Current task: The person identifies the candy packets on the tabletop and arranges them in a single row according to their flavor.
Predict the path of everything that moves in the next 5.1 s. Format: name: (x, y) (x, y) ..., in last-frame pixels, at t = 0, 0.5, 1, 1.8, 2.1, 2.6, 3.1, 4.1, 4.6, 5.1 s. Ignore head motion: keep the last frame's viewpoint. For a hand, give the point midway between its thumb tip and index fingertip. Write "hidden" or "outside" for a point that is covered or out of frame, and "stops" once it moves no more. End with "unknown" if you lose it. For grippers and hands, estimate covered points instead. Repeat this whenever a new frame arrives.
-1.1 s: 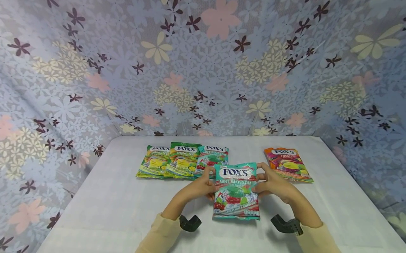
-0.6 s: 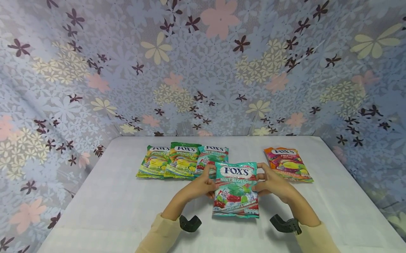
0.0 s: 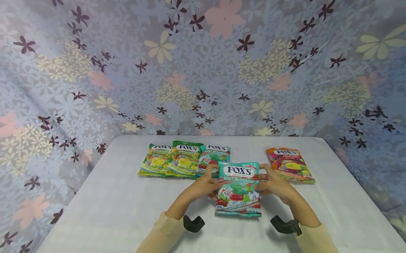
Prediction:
teal Fox's Mint Blossom candy packet: (239, 189) (241, 178) (244, 170) (243, 164) (243, 164) (242, 165) (245, 166) (240, 165) stops
left hand: (227, 174) (233, 167) (236, 159) (235, 154) (233, 154) (233, 154) (247, 154) (283, 165) unknown
right hand: (257, 175) (264, 164) (266, 158) (262, 153) (262, 154) (261, 155) (271, 154) (309, 159) unknown

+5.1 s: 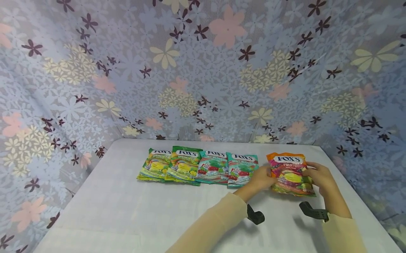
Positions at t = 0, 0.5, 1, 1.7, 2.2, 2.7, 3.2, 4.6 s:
orange Fox's Fruits candy packet: (290, 174) (280, 174) (267, 170) (245, 164) (236, 160) (235, 160) (234, 160) (276, 171)
left hand: (279, 172) (268, 169) (257, 166) (236, 159) (227, 156) (225, 157) (225, 157) (262, 172)
right hand: (309, 166) (298, 165) (285, 160) (264, 153) (256, 150) (255, 151) (255, 151) (294, 163)

